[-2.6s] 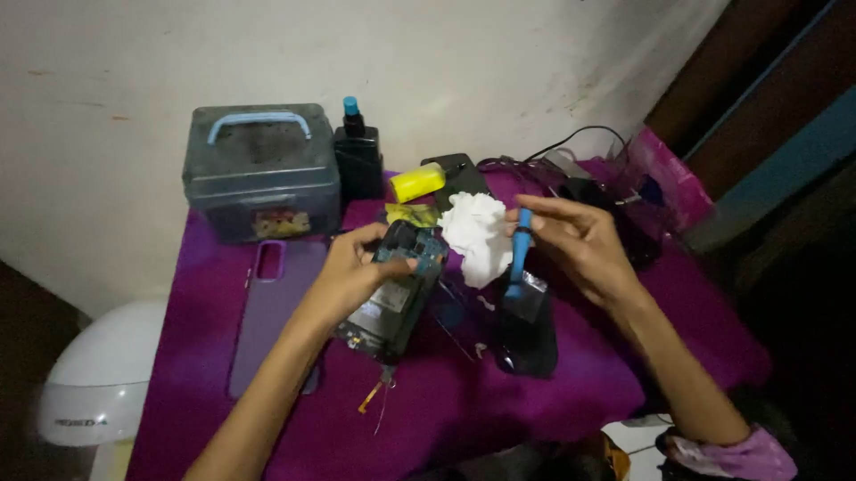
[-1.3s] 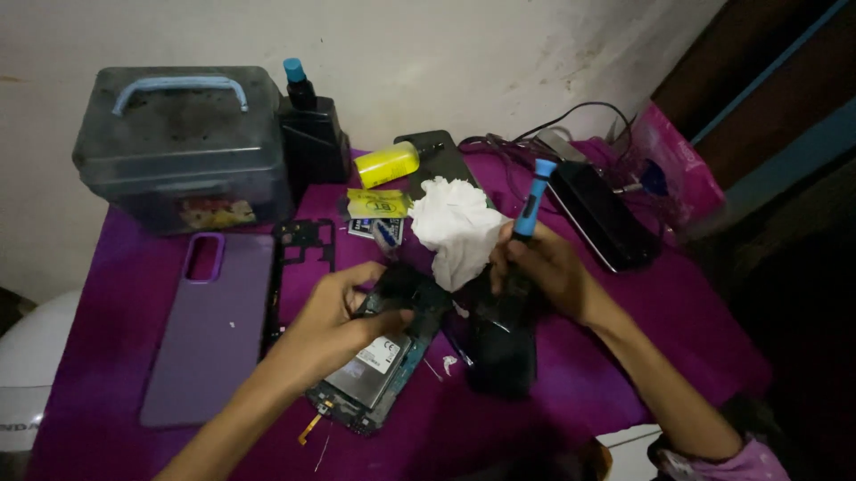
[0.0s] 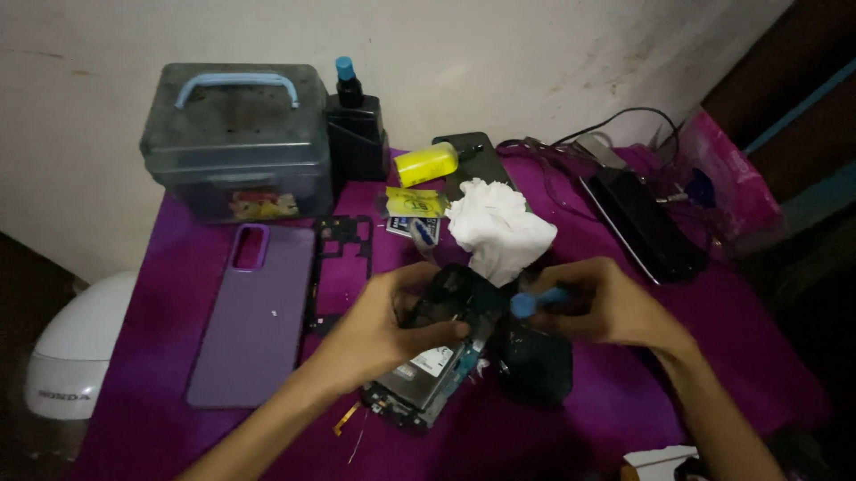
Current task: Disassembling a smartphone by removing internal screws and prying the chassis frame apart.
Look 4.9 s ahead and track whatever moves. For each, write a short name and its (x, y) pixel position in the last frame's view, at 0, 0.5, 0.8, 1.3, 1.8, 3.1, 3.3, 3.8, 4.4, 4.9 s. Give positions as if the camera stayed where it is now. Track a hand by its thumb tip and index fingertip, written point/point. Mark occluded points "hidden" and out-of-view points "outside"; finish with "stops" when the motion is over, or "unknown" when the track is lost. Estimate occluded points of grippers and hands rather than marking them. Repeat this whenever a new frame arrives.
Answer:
opened smartphone chassis with exposed battery: (435, 347) (445, 331) (451, 328) (456, 325) (468, 342) (458, 352) (457, 353) (464, 352) (457, 358) (460, 359)
blue-handled screwdriver: (546, 299) (585, 261) (610, 255) (597, 237) (578, 236) (487, 286) (484, 288) (498, 277) (500, 268) (498, 275)
left hand: (471, 330)/(469, 292) (478, 307)/(469, 271) (473, 320)/(464, 269) (463, 310)/(460, 269) (466, 321)/(478, 277) (465, 324)/(487, 291) (463, 316)/(481, 292) (465, 314)/(481, 316) (472, 317)/(485, 312) (466, 324)/(466, 341)
right hand: (536, 326)/(531, 319) (541, 287)/(545, 282) (545, 273)/(552, 263) (562, 262)/(558, 247) (550, 260)/(544, 240) (489, 309)/(470, 291) (495, 305)/(474, 292) (487, 305)/(483, 289) (469, 308)/(473, 295) (482, 308)/(485, 299)

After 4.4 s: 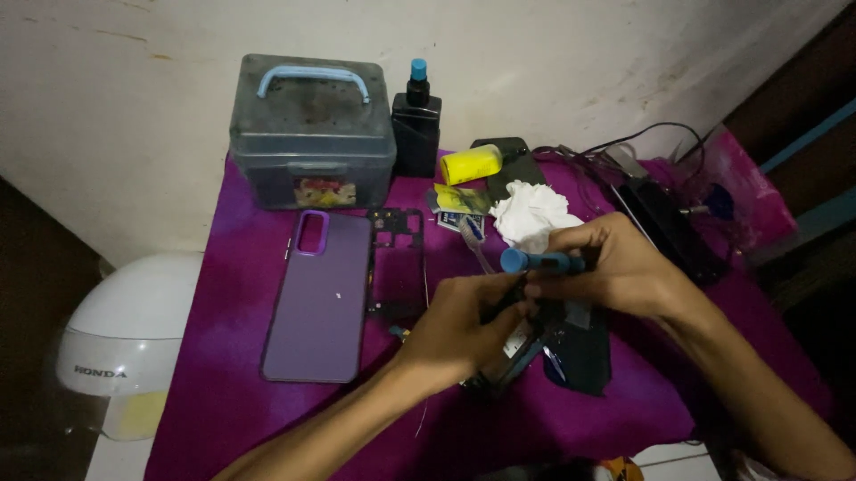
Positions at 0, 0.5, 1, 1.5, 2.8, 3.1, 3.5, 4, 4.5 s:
opened smartphone chassis with exposed battery: (514, 345) (513, 347) (506, 353) (513, 349) (505, 340) (509, 338) (509, 338) (497, 334) (494, 324)
blue-handled screwdriver: (554, 263) (547, 270) (542, 265) (554, 243) (565, 236) (568, 234) (565, 235) (552, 232) (555, 231)
left hand: (535, 305)/(542, 302) (526, 312)/(523, 329) (527, 308)/(541, 312) (525, 312)/(545, 307) (524, 297)/(544, 287) (525, 293)/(545, 288) (532, 291)/(537, 305) (518, 281)/(530, 284) (515, 281)/(527, 290)
right hand: (522, 300)/(527, 287) (530, 301)/(534, 292) (527, 298)/(526, 276) (521, 308)/(542, 278) (541, 296)/(537, 275) (540, 293)/(542, 280) (537, 295)/(539, 274) (537, 295)/(525, 253) (535, 312)/(526, 259)

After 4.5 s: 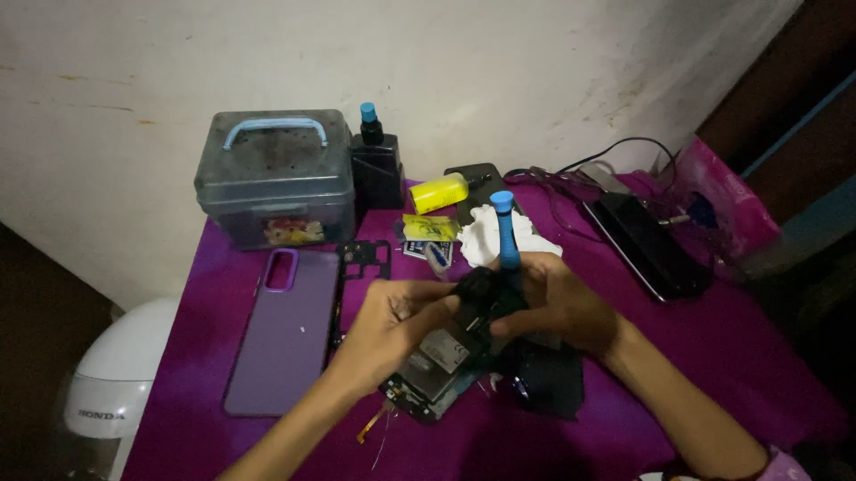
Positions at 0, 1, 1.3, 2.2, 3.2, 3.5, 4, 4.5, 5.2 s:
opened smartphone chassis with exposed battery: (448, 347) (451, 347) (452, 346) (451, 347) (435, 352) (428, 351) (430, 356) stops
blue-handled screwdriver: (508, 251) (509, 250) (511, 248) (509, 248) (580, 196) (554, 214) (543, 242) (538, 269) (538, 261)
left hand: (458, 303)/(475, 311) (467, 322)/(471, 289) (467, 320)/(471, 301) (470, 325)/(474, 304) (475, 336)/(471, 318) (462, 332)/(456, 317) (470, 337)/(464, 326) (463, 330)/(454, 323) (469, 341)/(470, 324)
right hand: (493, 334)/(484, 280) (485, 326)/(475, 281) (493, 328)/(488, 276) (489, 327)/(485, 278) (574, 191)/(538, 205) (535, 215)/(524, 226) (518, 267)/(521, 277) (517, 296)/(517, 299) (517, 288)/(517, 294)

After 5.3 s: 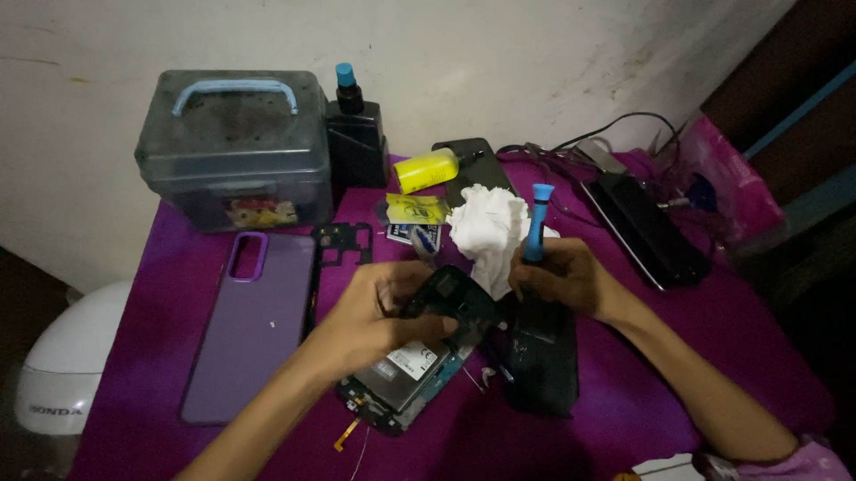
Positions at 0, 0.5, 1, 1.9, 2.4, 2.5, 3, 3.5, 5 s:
opened smartphone chassis with exposed battery: (416, 351) (420, 350) (419, 347) (420, 348) (419, 349) (419, 349) (416, 357) (402, 370) (390, 361)
blue-handled screwdriver: (534, 243) (528, 241) (524, 241) (518, 248) (517, 248) (517, 248) (525, 240) (523, 240) (551, 215)
left hand: (459, 334)/(460, 315) (460, 341)/(455, 326) (459, 340)/(454, 322) (463, 343)/(456, 325) (458, 341)/(453, 318) (462, 340)/(457, 318) (459, 340)/(445, 327) (441, 344)/(407, 316) (543, 337)/(530, 321)
right hand: (511, 270)/(511, 277) (508, 270)/(509, 276) (506, 269)/(505, 277) (501, 276)/(501, 282) (504, 280)/(503, 285) (501, 278)/(502, 284) (504, 272)/(505, 277) (506, 274)/(510, 278) (523, 239)/(520, 250)

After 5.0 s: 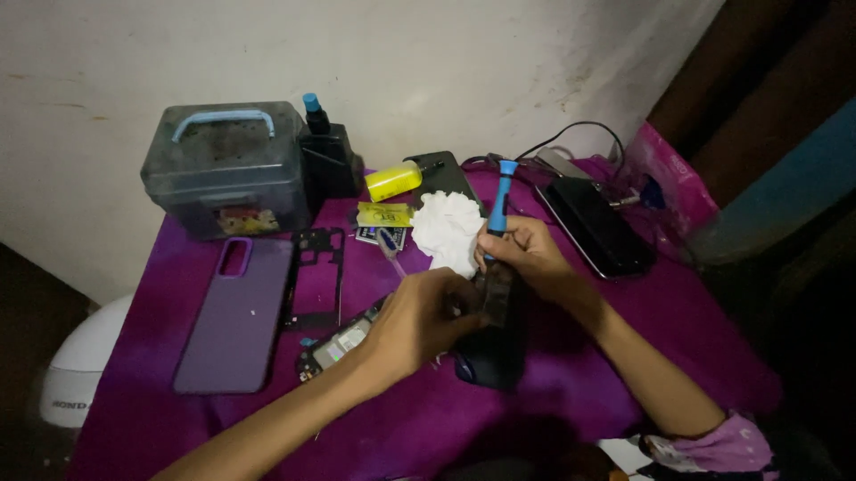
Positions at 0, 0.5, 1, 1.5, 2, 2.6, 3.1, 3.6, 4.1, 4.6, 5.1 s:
opened smartphone chassis with exposed battery: (350, 342) (350, 342) (350, 342) (350, 342) (350, 342) (367, 359) (361, 356) (354, 341) (373, 333) (350, 345) (367, 350)
blue-handled screwdriver: (498, 216) (500, 213) (503, 212) (507, 211) (506, 211) (508, 209) (509, 208) (513, 207) (521, 188) (488, 194) (494, 212)
left hand: (486, 322)/(478, 310) (489, 316)/(481, 313) (478, 318)/(481, 316) (466, 326)/(475, 323) (466, 329)/(475, 323) (399, 327)/(377, 278) (395, 352)/(372, 309) (378, 320)/(368, 322) (400, 309)/(418, 274) (391, 317)/(395, 307) (401, 320)/(404, 312)
right hand: (473, 239)/(473, 250) (479, 236)/(479, 249) (481, 233)/(481, 250) (487, 227)/(484, 242) (485, 228)/(484, 244) (488, 226)/(484, 240) (488, 223)/(487, 239) (489, 220)/(488, 234) (499, 197)/(494, 217) (459, 198)/(458, 223) (463, 219)/(458, 241)

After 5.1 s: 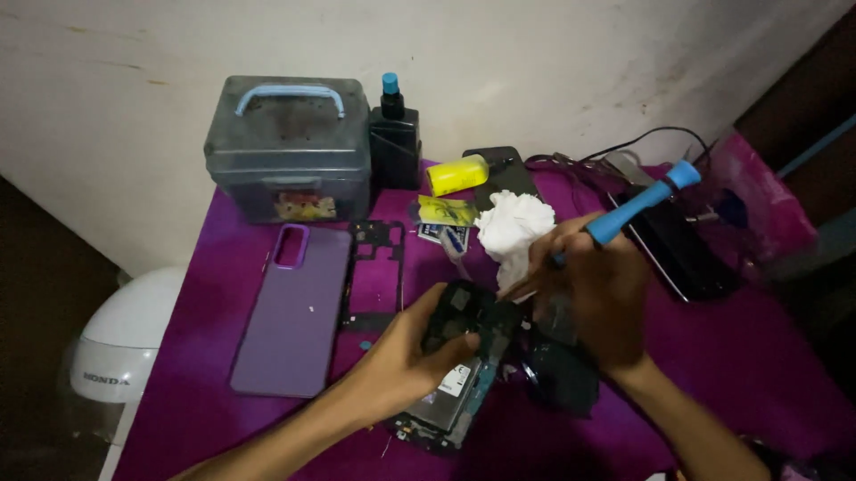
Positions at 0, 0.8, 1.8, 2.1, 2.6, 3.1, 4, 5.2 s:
blue-handled screwdriver: (609, 227) (594, 241) (617, 250) (609, 259) (618, 279) (622, 289) (614, 298) (599, 323)
left hand: (482, 335)/(480, 324) (476, 338)/(485, 315) (487, 351)/(484, 310) (486, 350)/(485, 323) (483, 346)/(480, 324) (480, 344)/(477, 320) (482, 343)/(479, 320) (487, 355)/(484, 319)
right hand: (571, 231)/(556, 254) (556, 249)/(543, 258) (568, 255)/(564, 278) (560, 267)/(564, 281) (560, 289)/(572, 287) (569, 294)/(564, 302) (645, 299)/(560, 306) (558, 344)/(550, 331)

